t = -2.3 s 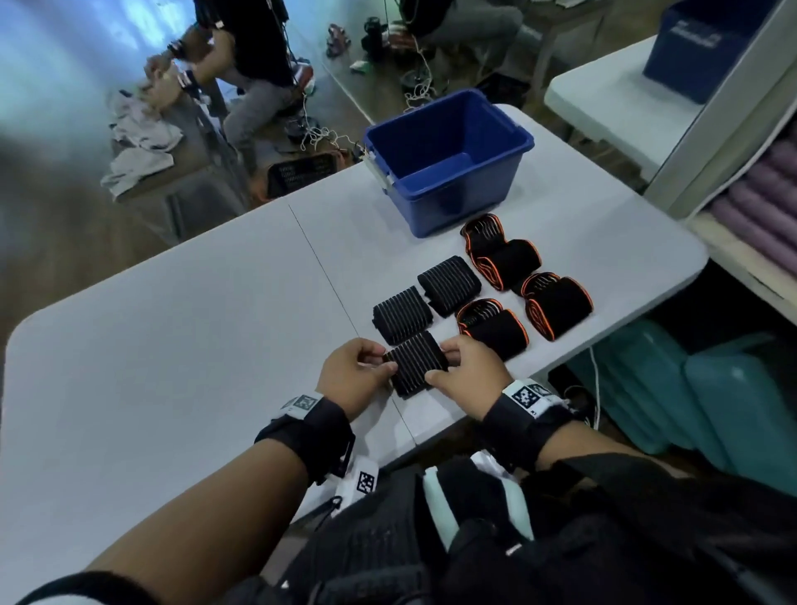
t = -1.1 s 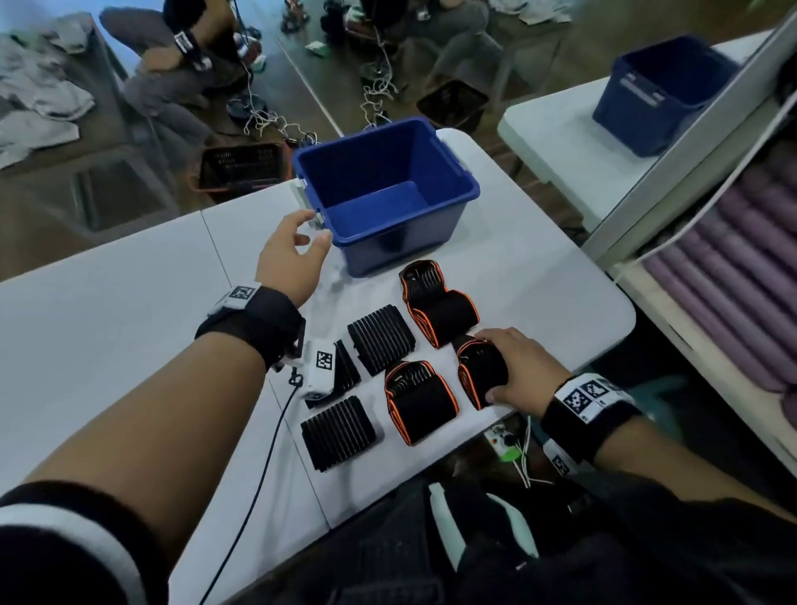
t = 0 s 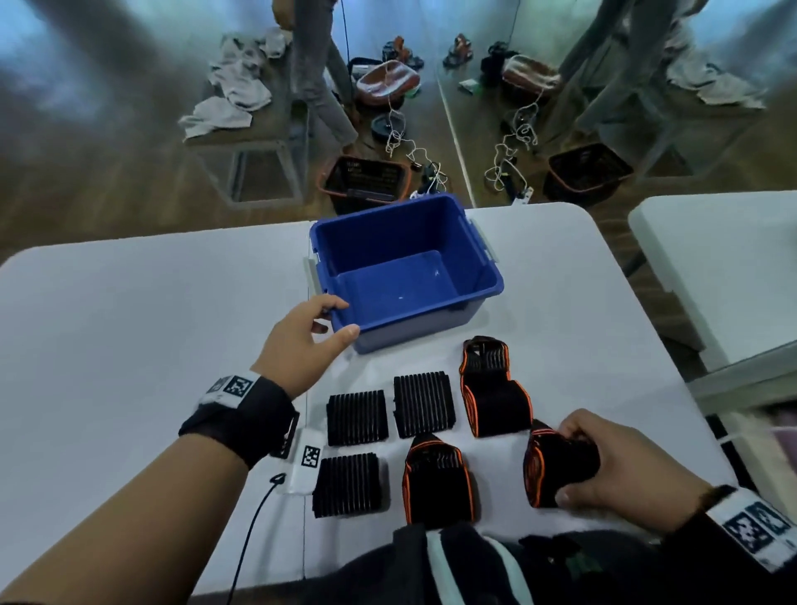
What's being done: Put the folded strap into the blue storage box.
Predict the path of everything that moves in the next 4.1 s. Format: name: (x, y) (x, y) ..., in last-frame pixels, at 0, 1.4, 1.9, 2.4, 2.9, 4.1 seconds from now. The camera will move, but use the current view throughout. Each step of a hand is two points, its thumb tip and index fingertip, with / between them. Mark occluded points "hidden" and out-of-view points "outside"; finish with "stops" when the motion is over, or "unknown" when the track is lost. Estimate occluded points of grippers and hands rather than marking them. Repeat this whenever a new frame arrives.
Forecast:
blue storage box: (405, 271) (393, 276) (397, 278) (395, 284) (396, 284) (389, 284)
black strap with orange trim: (560, 465) (365, 327) stops
black strap with orange trim: (494, 392) (494, 392) (494, 392) (489, 387) (482, 392) (449, 305)
left hand: (355, 326)/(349, 309) (327, 335)/(308, 296) (330, 335)/(316, 296) stops
right hand: (561, 507)/(563, 455) (360, 326)/(360, 300) (490, 374)/(476, 334) (506, 437)/(480, 334) (496, 428)/(473, 359) (457, 352)/(467, 305)

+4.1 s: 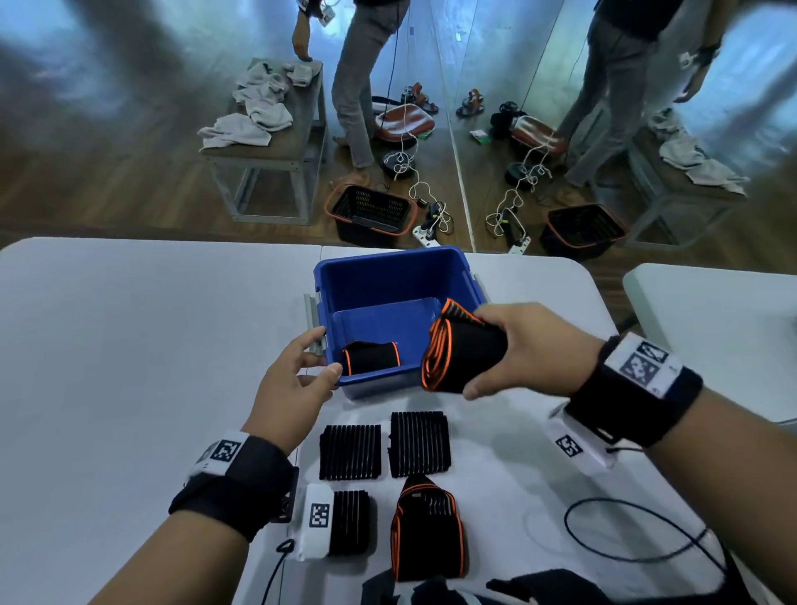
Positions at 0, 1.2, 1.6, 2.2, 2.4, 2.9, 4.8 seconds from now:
black strap with orange trim: (462, 351) (360, 321) stops
black strap with grey stripes: (420, 443) (420, 443) (420, 443) (418, 440) (417, 445) (411, 451) (423, 338)
right hand: (468, 399)/(481, 352) (360, 320)/(369, 303) (361, 294)/(376, 281) (426, 452)/(416, 403) (423, 466)/(412, 409) (424, 465)/(423, 433) (440, 361)/(438, 337)

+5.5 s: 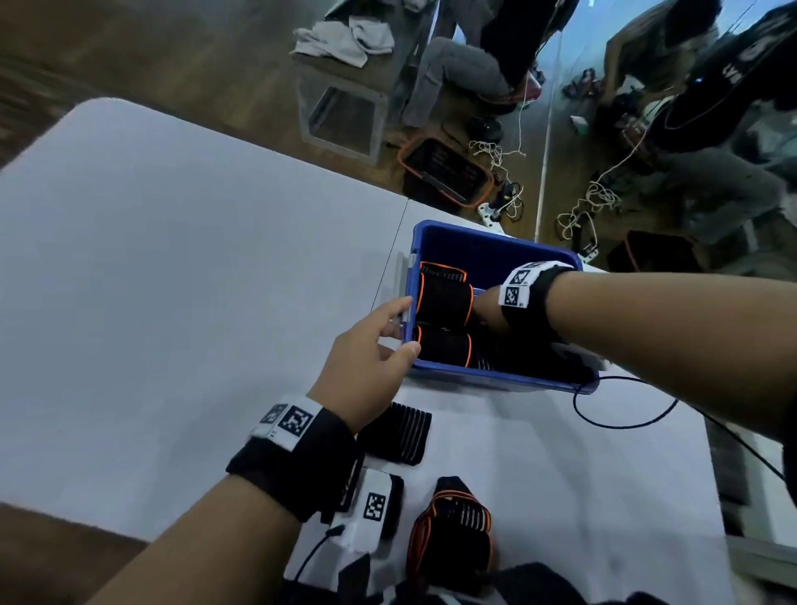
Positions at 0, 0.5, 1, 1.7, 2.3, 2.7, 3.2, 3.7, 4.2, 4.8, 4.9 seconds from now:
blue storage box: (498, 308) (502, 310) (505, 315) (508, 325) (509, 321) (506, 320) (506, 320) stops
black strap with orange trim: (451, 538) (451, 538) (451, 538) (443, 525) (535, 312) (504, 308) stops
black strap with grey stripes: (397, 433) (397, 433) (397, 433) (397, 433) (397, 433) (397, 433) (397, 433) (397, 433) (383, 431) (537, 397) (560, 352)

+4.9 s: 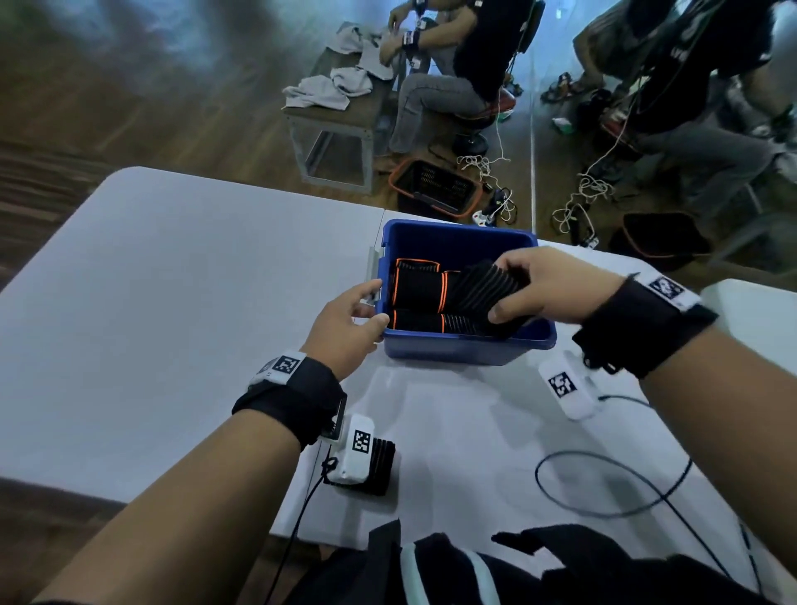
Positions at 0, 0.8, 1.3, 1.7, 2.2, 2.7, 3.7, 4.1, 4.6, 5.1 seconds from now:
blue storage box: (464, 292) (458, 292) (460, 292) (466, 294) (469, 294) (470, 294) (463, 318) (471, 333) stops
black strap with grey stripes: (491, 297) (478, 312) (476, 307) (498, 330) stops
black strap with grey stripes: (372, 467) (372, 467) (372, 467) (372, 467) (366, 466) (380, 453) (467, 308) (423, 328) (419, 324) (432, 323)
left hand: (382, 313)/(380, 279) (387, 314)/(384, 280) (383, 315)/(380, 280) (382, 316)/(380, 282) (381, 313)/(381, 279) (382, 313)/(380, 279) (380, 342)/(384, 306) (378, 356)/(383, 316) stops
right hand: (494, 320)/(495, 296) (481, 324)/(475, 308) (473, 300)/(472, 278) (413, 437)/(414, 418) (369, 484)/(371, 435) (387, 475)/(386, 442) (488, 305)/(480, 302) (428, 323)/(433, 319) (433, 319)/(441, 311) (518, 310)/(526, 291)

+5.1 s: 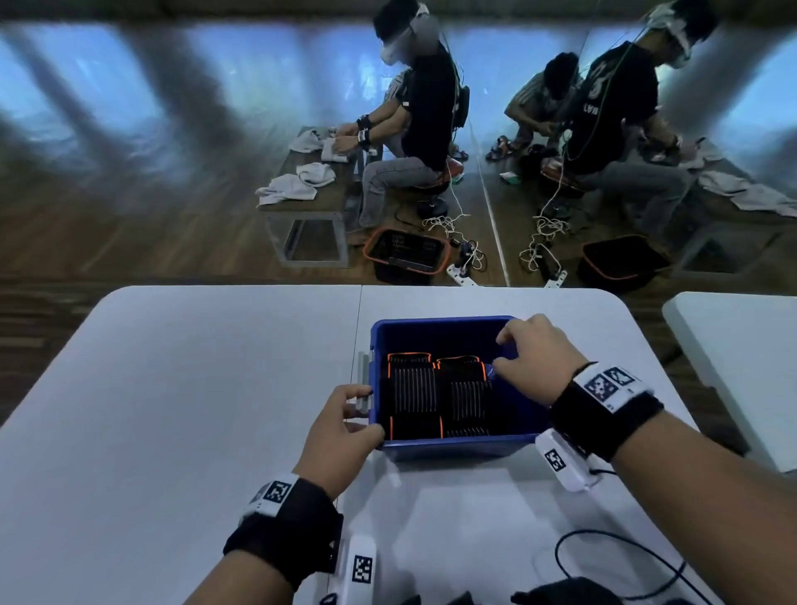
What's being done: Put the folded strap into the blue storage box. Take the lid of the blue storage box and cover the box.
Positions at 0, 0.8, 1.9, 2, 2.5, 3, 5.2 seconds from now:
left hand: (378, 428)/(374, 391) (387, 369)/(389, 347) unknown
right hand: (494, 362)/(498, 342) (558, 397)/(541, 372) unknown

